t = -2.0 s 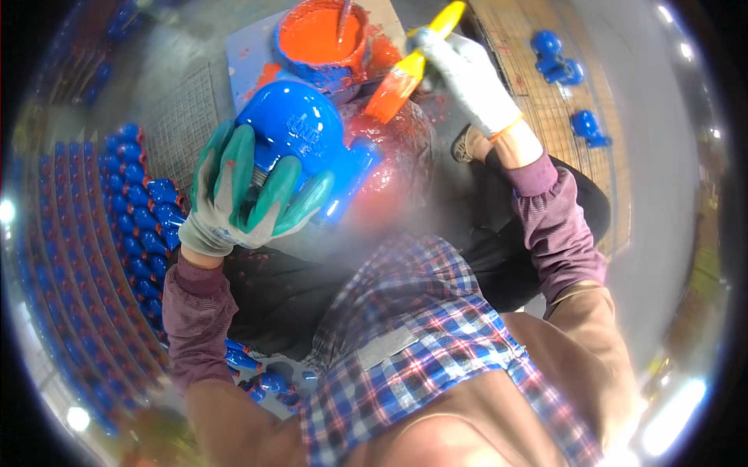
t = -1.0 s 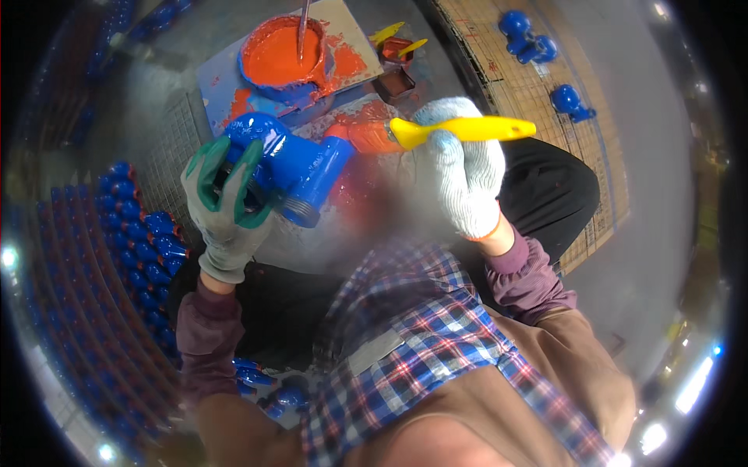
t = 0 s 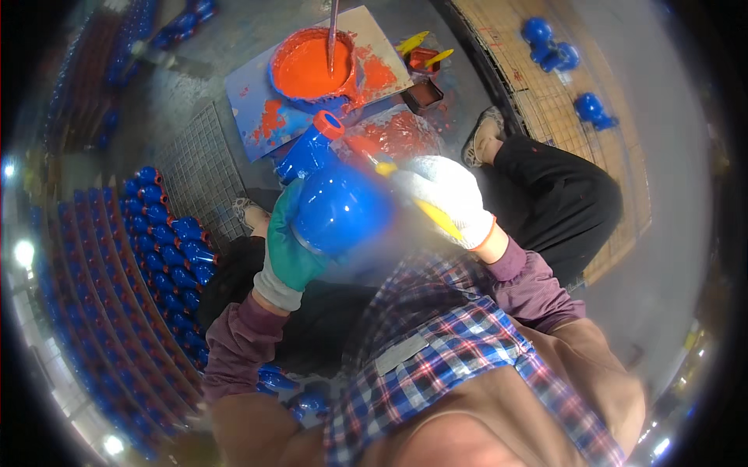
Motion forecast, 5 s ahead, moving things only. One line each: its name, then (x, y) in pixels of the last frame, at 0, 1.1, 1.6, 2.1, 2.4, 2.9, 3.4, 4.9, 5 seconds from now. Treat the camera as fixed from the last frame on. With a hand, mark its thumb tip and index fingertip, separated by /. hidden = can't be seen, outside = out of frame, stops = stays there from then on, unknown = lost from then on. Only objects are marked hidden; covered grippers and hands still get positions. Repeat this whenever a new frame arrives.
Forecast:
yellow-handled paintbrush: (402, 181) (407, 185) (413, 194) (423, 173) (457, 150) (458, 107) (436, 116) (393, 70) (393, 73)
blue metal valve housing: (331, 193) (335, 192) (318, 204) (316, 217) (318, 213) (309, 222) (273, 193) (302, 208) (304, 213)
left hand: (290, 188)/(325, 176) (339, 209)/(322, 196) (280, 210)/(307, 188) (255, 205)/(295, 191) (259, 218)/(308, 194) (261, 216)/(308, 172) (233, 200)/(274, 170) (289, 219)/(252, 188) (290, 220)/(260, 193)
right hand: (405, 199)/(393, 181) (400, 198)/(399, 178) (418, 211)/(405, 195) (427, 196)/(428, 171) (463, 166)/(466, 139) (472, 108)/(467, 90) (449, 120)/(446, 102) (395, 62)/(392, 70) (397, 62)/(393, 73)

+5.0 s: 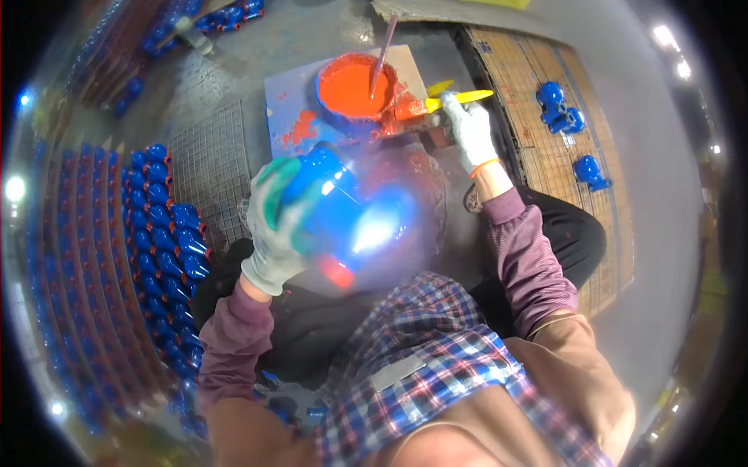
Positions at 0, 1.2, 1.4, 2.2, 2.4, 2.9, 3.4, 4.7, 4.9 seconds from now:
yellow-handled paintbrush: (439, 104) (444, 166) (440, 165) (444, 195) (450, 199) (428, 131) (445, 155) (439, 191) (466, 181)
blue metal valve housing: (347, 210) (330, 222) (315, 197) (337, 177) (340, 174) (362, 207) (368, 206) (341, 199) (348, 206)
left hand: (330, 216)/(313, 182) (349, 250)/(321, 205) (343, 234)/(324, 201) (293, 155)/(338, 155) (296, 152)/(339, 152) (348, 218)/(351, 188) (357, 226)/(365, 194) (290, 187)/(340, 187) (294, 191)/(344, 188)
right hand: (446, 95)/(439, 104) (444, 169)/(436, 150) (441, 170)/(430, 152) (447, 218)/(444, 196) (459, 221)/(455, 204) (425, 117)/(430, 128) (441, 151)/(440, 143) (447, 208)/(440, 190) (464, 202)/(467, 186)

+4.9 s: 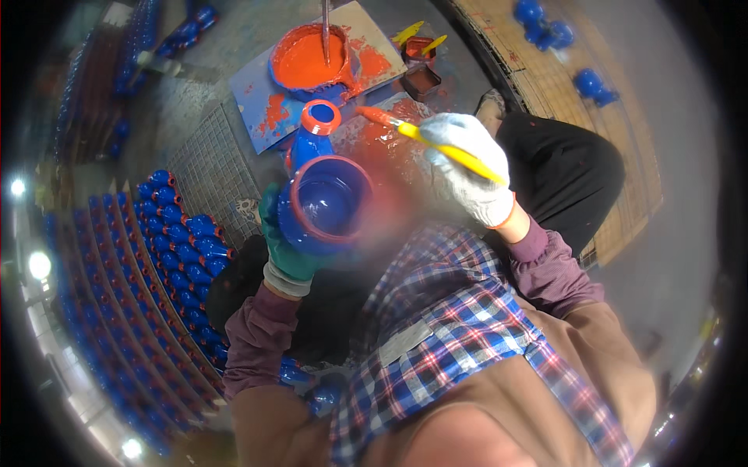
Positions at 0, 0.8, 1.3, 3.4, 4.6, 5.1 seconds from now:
yellow-handled paintbrush: (422, 137) (451, 123) (419, 111) (413, 106) (373, 61) (377, 60)
blue metal valve housing: (323, 190) (333, 174) (364, 190) (251, 168) (159, 213) (268, 244)
left hand: (265, 191)/(316, 173) (350, 210)/(320, 168) (365, 220)/(338, 176) (262, 174)/(282, 141) (152, 211)/(180, 165) (259, 234)/(267, 232)
right hand: (428, 159)/(423, 141) (451, 134)/(452, 108) (417, 118)/(418, 97) (435, 125)/(421, 107) (397, 76)/(374, 60) (403, 69)/(383, 50)

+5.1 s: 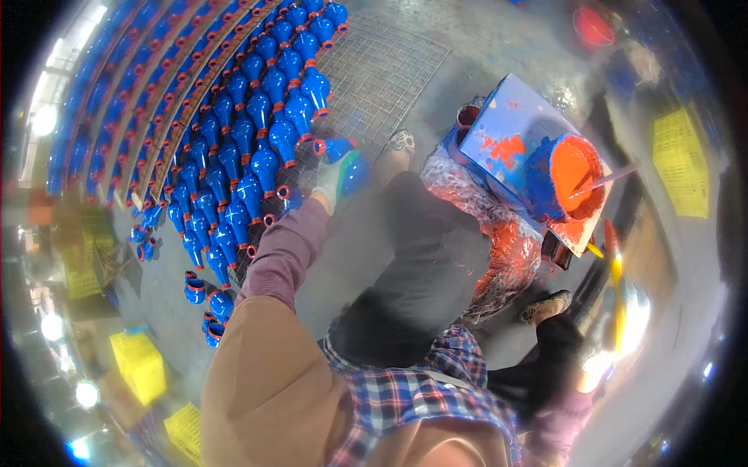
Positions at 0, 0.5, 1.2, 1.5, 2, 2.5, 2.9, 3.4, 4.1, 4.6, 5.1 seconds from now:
yellow-handled paintbrush: (616, 274) (602, 270) (609, 408) (589, 407) (594, 399) (634, 390) (660, 367) (637, 315) (616, 252) (594, 207) (597, 300)
blue metal valve housing: (346, 166) (322, 168) hidden hidden hidden (331, 165) (341, 140) stops
blue metal valve housing: (605, 369) (605, 369) (605, 382) (588, 378) (588, 373) (609, 365) (580, 338) (498, 314) (460, 187) (452, 210) (494, 251)
left hand: (352, 150)/(354, 155) (330, 163)/(322, 172) (449, 170)/(442, 176) (374, 200)/(372, 207) (335, 216)/(335, 218) (323, 157)/(320, 156) (546, 299)/(571, 247) (489, 326)/(513, 316) (477, 171)/(492, 189) (473, 202)/(477, 204) (497, 274)/(545, 264)
right hand: (613, 295)/(625, 282) (591, 283)/(605, 261) (606, 400)/(614, 397) (591, 389)/(595, 393) (595, 391)/(601, 394) (622, 376)/(630, 378) (609, 360)/(629, 370) (554, 358)/(597, 331) (618, 256)/(617, 246) (592, 206)/(596, 209) (612, 306)/(602, 289)

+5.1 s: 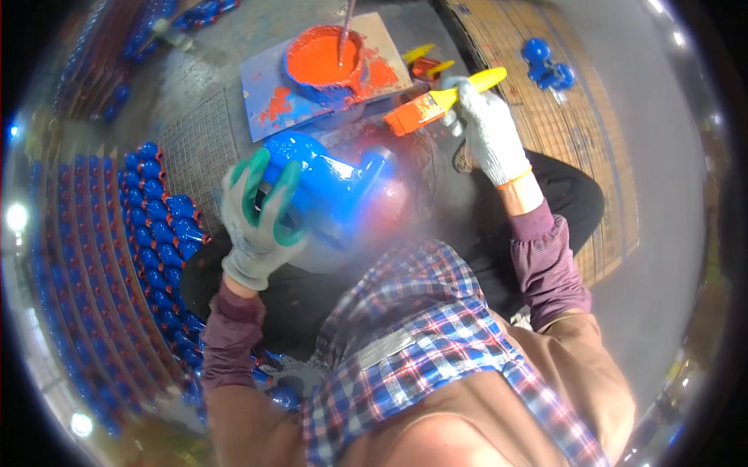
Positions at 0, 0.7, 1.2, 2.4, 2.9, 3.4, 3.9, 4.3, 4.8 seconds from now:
yellow-handled paintbrush: (444, 100) (429, 133) (461, 172) (439, 146) (426, 151) (418, 195) (480, 126) (414, 60) (380, 61)
blue metal valve housing: (321, 184) (344, 181) (334, 191) (349, 229) (359, 220) (352, 211) (306, 223) (277, 185) (265, 173)
left hand: (310, 204)/(296, 167) (320, 207)/(341, 189) (338, 216)/(305, 183) (294, 220)/(321, 204) (336, 221)/(343, 204) (307, 199)/(337, 181) (258, 222)/(316, 184) (210, 206)/(263, 169) (217, 168)/(272, 148)
right hand: (460, 86)/(439, 89) (425, 135)/(415, 122) (461, 179)/(457, 162) (441, 159)/(437, 140) (423, 162)/(422, 142) (418, 204)/(413, 187) (498, 128)/(491, 110) (417, 60)/(415, 55) (373, 62)/(389, 57)

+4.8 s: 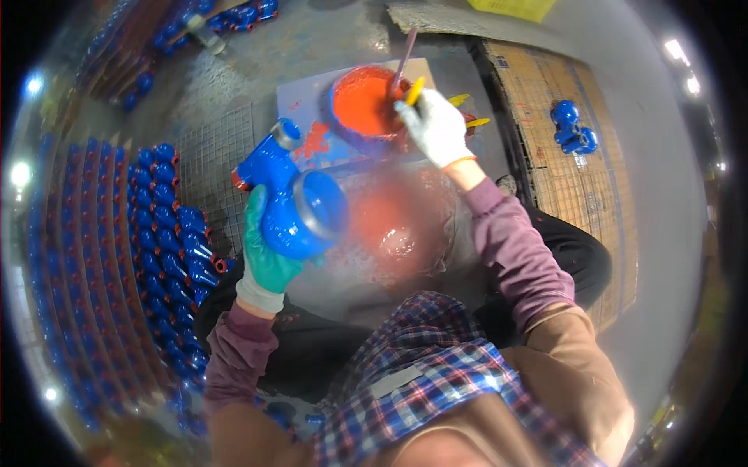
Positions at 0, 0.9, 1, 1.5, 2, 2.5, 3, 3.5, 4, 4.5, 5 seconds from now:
yellow-handled paintbrush: (407, 107) (411, 137) (423, 145) (455, 184) (442, 209) (444, 215) (471, 156) (401, 180) (440, 179) (452, 211) (416, 206)
blue metal valve housing: (292, 198) (385, 248) (381, 247) (357, 246) (339, 194) (342, 186) (332, 188) (373, 224) (361, 211) (346, 206) (359, 217)
left hand: (248, 186)/(301, 176) (374, 277)/(397, 264) (369, 265)/(390, 253) (365, 249)/(337, 202) (311, 183)/(352, 175) (302, 175)/(352, 178) (338, 205)/(318, 167) (352, 232)/(375, 217) (349, 231)/(356, 195) (345, 222)/(328, 185) (349, 208)/(363, 196)
right hand: (401, 107)/(415, 104) (411, 131)/(409, 129) (420, 146)/(418, 136) (457, 190)/(449, 172) (442, 226)/(443, 206) (450, 241)/(445, 223) (475, 152)/(469, 145) (388, 163)/(401, 176) (440, 176)/(438, 166) (455, 218)/(457, 203) (415, 223)/(419, 203)

